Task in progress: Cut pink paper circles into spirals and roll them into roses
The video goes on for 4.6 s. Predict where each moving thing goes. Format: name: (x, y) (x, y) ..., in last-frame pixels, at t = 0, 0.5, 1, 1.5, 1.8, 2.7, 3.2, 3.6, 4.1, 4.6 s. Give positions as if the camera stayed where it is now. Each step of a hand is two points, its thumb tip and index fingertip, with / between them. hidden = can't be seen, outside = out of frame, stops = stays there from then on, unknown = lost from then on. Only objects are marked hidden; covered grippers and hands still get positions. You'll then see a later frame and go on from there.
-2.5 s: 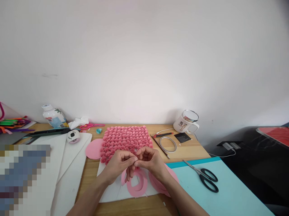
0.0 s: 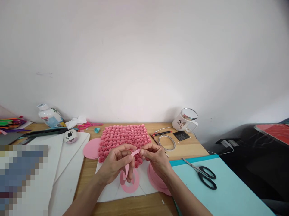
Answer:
pink paper spiral strip: (129, 172) (126, 169) (122, 165) (126, 164) (126, 164) (133, 178) (131, 176) (133, 174) (126, 162) (128, 164)
left hand: (134, 156)/(138, 151) (132, 151)/(134, 147) (128, 148)/(131, 143) (128, 148)/(131, 144) (127, 148)/(131, 143) (137, 162)/(135, 172) (136, 162)/(134, 169) (137, 163)/(141, 164) (132, 149)/(133, 161) (136, 154)/(136, 167)
right hand: (140, 151)/(143, 151) (142, 149)/(143, 150) (144, 147)/(145, 143) (144, 146)/(146, 144) (147, 144)/(148, 143) (137, 157)/(140, 157) (140, 151)/(140, 150) (140, 151)/(142, 152) (141, 149)/(142, 147) (140, 151)/(142, 151)

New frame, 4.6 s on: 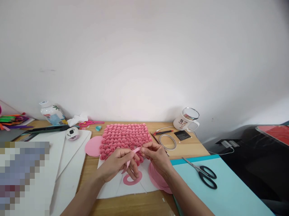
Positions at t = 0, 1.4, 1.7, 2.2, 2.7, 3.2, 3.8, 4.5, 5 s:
pink paper spiral strip: (129, 162) (132, 163) (132, 162) (132, 161) (132, 161) (132, 160) (133, 164) (138, 166) (136, 164)
left hand: (137, 152)/(138, 165) (136, 152)/(134, 165) (135, 152)/(134, 165) (135, 151)/(133, 165) (136, 152)/(134, 165) (135, 150)/(132, 163) (137, 154)/(136, 165) (139, 162)/(138, 167) (138, 155)/(135, 165)
right hand: (141, 149)/(143, 150) (143, 147)/(144, 147) (143, 146)/(143, 144) (143, 145)/(144, 146) (142, 147)/(145, 147) (143, 146)/(143, 144) (143, 146)/(142, 145) (142, 149)/(144, 148) (142, 147)/(144, 147)

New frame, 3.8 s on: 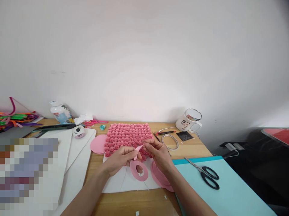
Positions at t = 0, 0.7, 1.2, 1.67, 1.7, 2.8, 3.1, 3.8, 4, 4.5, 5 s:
left hand: (140, 151)/(139, 161) (142, 158)/(141, 163) (142, 152)/(138, 161) (142, 153)/(138, 161) (142, 153)/(138, 161) (139, 149)/(136, 157) (141, 152)/(136, 159) stops
right hand: (146, 144)/(145, 143) (145, 147)/(147, 146) (145, 145)/(147, 145) (144, 147)/(146, 147) stops

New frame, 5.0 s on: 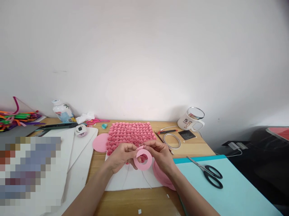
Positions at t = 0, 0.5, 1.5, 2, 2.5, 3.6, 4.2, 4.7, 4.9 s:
pink paper spiral strip: (142, 157) (141, 157) (141, 157) (141, 155) (141, 155) (145, 160) (145, 164) (141, 148) (145, 144)
left hand: (143, 152)/(141, 156) (143, 153)/(140, 157) (142, 154)/(140, 159) (142, 153)/(139, 157) (144, 157)/(140, 157) (145, 157)/(142, 157) (144, 156)/(140, 161) (138, 143)/(137, 145) (142, 148)/(140, 149)
right hand: (146, 147)/(144, 146) (145, 148)/(143, 146) (144, 150)/(144, 148) (144, 148)/(142, 146) (144, 148)/(143, 146) (142, 155)/(146, 150) (138, 166)/(145, 153) (141, 153)/(142, 146) (143, 149)/(146, 141)

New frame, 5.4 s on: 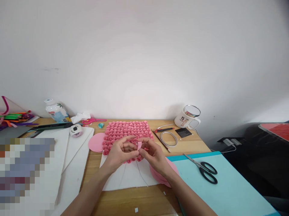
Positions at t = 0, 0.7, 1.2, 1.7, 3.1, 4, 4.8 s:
pink paper spiral strip: (139, 146) (134, 148) (135, 150) (137, 152) (135, 146) (138, 150) (138, 148)
left hand: (140, 151)/(136, 138) (141, 152)/(135, 149) (142, 155)/(139, 150) (144, 157)/(142, 149) (141, 151)/(138, 141) (139, 147)/(137, 139) (139, 147)/(138, 143)
right hand: (139, 150)/(137, 141) (140, 147)/(134, 156) (132, 160)/(135, 157) (138, 157)/(137, 156) (142, 152)/(136, 152) (140, 150)/(140, 151) (142, 148)/(139, 151)

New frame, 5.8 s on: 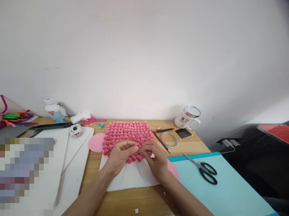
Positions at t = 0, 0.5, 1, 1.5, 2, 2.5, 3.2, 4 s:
left hand: (139, 147)/(139, 145) (140, 147)/(138, 144) (140, 147)/(139, 145) (139, 148)/(140, 146) (139, 149)/(142, 149) (138, 149)/(141, 139) (138, 149)/(140, 138) (140, 148)/(139, 137)

